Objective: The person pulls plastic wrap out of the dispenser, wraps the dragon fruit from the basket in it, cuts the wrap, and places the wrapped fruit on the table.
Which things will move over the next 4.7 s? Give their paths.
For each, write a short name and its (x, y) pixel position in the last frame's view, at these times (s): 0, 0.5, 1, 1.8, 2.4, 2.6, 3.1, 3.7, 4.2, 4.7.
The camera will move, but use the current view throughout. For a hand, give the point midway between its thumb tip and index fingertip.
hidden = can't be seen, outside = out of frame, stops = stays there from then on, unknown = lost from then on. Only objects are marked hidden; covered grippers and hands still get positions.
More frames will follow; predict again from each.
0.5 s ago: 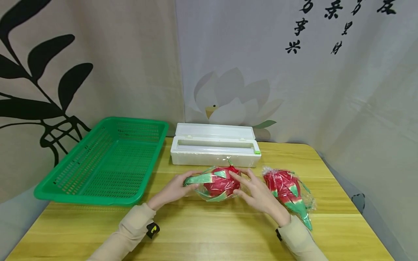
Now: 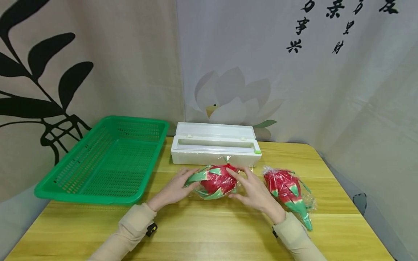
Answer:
left hand: (197, 175) (200, 177) (203, 175) (200, 166) (211, 157) (222, 150) (246, 144) (250, 153) stops
right hand: (224, 182) (220, 174) (222, 171) (233, 167) (250, 146) (249, 153) (252, 156) (250, 157) (251, 153) (250, 152)

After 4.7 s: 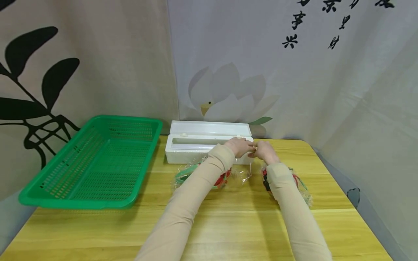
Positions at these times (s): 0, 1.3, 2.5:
green slide cutter: hidden (232, 149) (213, 149)
left hand: (245, 151) (227, 149) (210, 149)

